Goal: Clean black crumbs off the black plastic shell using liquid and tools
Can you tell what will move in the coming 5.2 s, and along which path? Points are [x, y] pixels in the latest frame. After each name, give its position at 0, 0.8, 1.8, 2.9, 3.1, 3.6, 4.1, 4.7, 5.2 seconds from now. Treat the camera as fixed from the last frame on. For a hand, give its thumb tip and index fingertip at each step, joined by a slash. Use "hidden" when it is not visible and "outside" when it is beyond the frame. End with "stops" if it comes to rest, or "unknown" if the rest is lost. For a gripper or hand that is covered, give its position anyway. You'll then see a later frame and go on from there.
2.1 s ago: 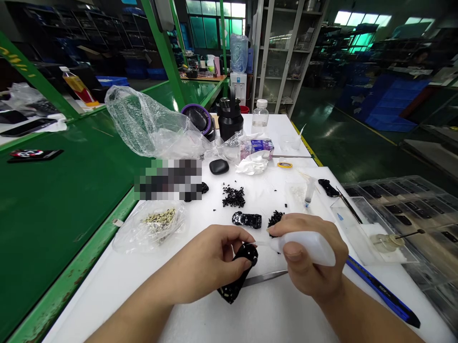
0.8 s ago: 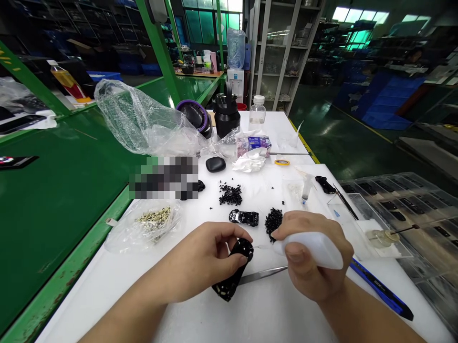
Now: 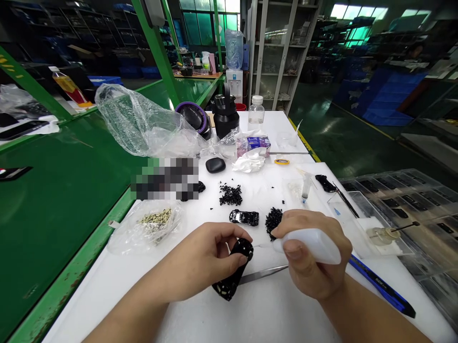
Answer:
black plastic shell: [233, 270] [233, 267] [227, 201] [266, 201] [264, 204] [252, 215] [253, 216] [254, 215] [254, 209]
white squeeze bottle: [309, 246] [309, 183] [268, 191] stops
left hand: [247, 256]/[252, 250] [245, 252]/[247, 247] [226, 202]/[211, 197] [214, 209]/[215, 213] [215, 201]/[216, 206] [210, 201]/[210, 201] [209, 207]/[213, 202] [209, 204]/[210, 205] [208, 197]/[213, 196]
right hand: [284, 241]/[280, 251] [298, 180]/[288, 174] [249, 218]/[249, 200] [271, 202]/[272, 203] [268, 205]/[270, 207] [261, 216]/[261, 217] [263, 214]/[262, 215] [264, 213]/[263, 215] [262, 209]/[261, 209]

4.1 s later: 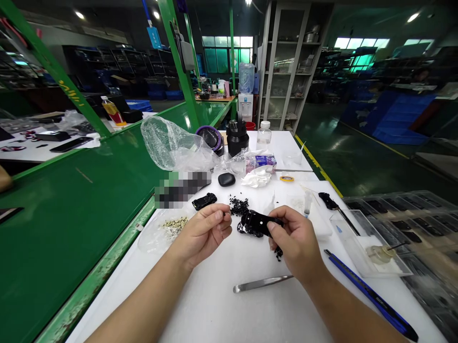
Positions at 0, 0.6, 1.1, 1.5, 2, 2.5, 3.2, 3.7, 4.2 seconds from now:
left hand: [225, 214]/[228, 210] [225, 211]/[225, 213] [224, 206]/[227, 205] [234, 216]/[236, 213] [234, 212]/[236, 216] [239, 211]/[241, 214] [240, 213]/[244, 217] [242, 215]/[243, 222] [242, 217]/[241, 229]
right hand: [268, 222]/[267, 224] [269, 222]/[268, 224] [267, 219]/[267, 219] [267, 219]/[267, 218] [264, 224]/[263, 221] [263, 225]/[262, 222] [263, 226]/[262, 226] [264, 229]/[258, 228] [265, 228]/[258, 226]

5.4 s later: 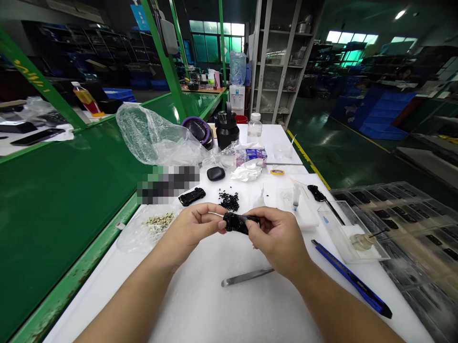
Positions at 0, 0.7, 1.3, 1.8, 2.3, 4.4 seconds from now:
black plastic shell: [241, 223] [243, 221] [238, 221] [237, 226] [240, 224] [246, 231]
thin applicator stick: [379, 233] [379, 233] [379, 233] [374, 230] [336, 224] [404, 241]
left hand: [227, 221]/[226, 214] [229, 219]/[226, 212] [224, 212]/[224, 209] [225, 217]/[224, 208] [228, 218]/[225, 214] [232, 223]/[232, 219]
right hand: [249, 225]/[241, 222] [247, 222]/[242, 219] [267, 221]/[269, 196] [381, 229]/[378, 228] [401, 232]/[404, 229] [443, 246]/[450, 246]

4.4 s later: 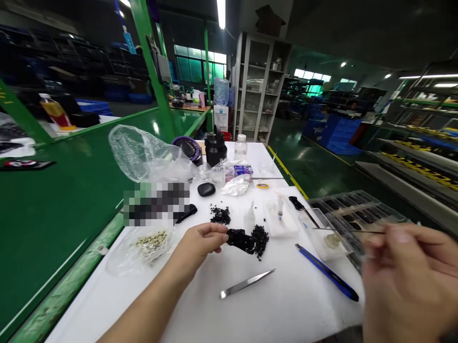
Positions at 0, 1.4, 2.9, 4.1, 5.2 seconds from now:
black plastic shell: [240, 241] [237, 242] [246, 226] [248, 227] [244, 233]
thin applicator stick: [351, 231] [367, 234] [338, 232] stops
left hand: [228, 234]/[226, 232] [228, 235]/[223, 233] [208, 218]/[205, 215] [209, 229]/[207, 233] [208, 227]/[211, 229]
right hand: [369, 230]/[373, 230] [395, 237]/[399, 236] [246, 237]/[247, 219] [249, 236]/[246, 218] [247, 242]/[241, 224]

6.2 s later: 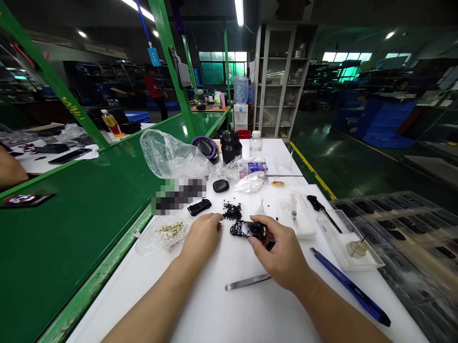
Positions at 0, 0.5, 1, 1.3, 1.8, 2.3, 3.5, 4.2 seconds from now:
black plastic shell: [249, 230] [251, 230] [251, 230] [250, 230] [252, 229] [252, 228] [248, 229] [267, 217]
left hand: [216, 225]/[225, 221] [219, 224]/[226, 223] [219, 225]/[225, 226] [218, 225]/[224, 230] [216, 219]/[219, 220] [229, 216]/[232, 215] [231, 222]/[235, 219] [213, 218]/[218, 220]
right hand: [254, 239]/[249, 221] [255, 240]/[250, 221] [255, 241]/[250, 221] [255, 240]/[250, 221] [256, 240]/[251, 220] [255, 239]/[252, 219] [249, 240]/[247, 220] [267, 227]/[269, 209]

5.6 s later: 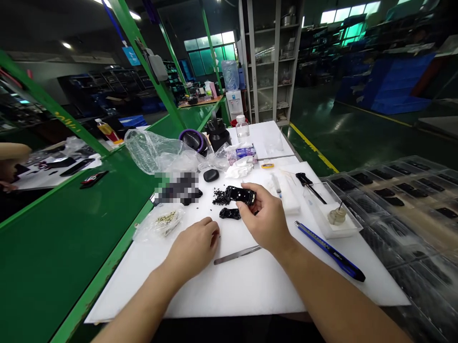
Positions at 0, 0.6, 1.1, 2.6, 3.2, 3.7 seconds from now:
black plastic shell: [240, 195] [235, 201] [236, 199] [232, 208] [231, 207] [234, 210]
left hand: [214, 234]/[215, 242] [216, 236]/[222, 240] [214, 193]/[218, 198] [223, 202]/[225, 204] [220, 204]/[220, 200] [221, 205]/[221, 199]
right hand: [242, 204]/[240, 187] [237, 209]/[234, 194] [236, 206]/[239, 190] [235, 216]/[230, 195] [227, 219]/[229, 190] [351, 204]/[354, 194]

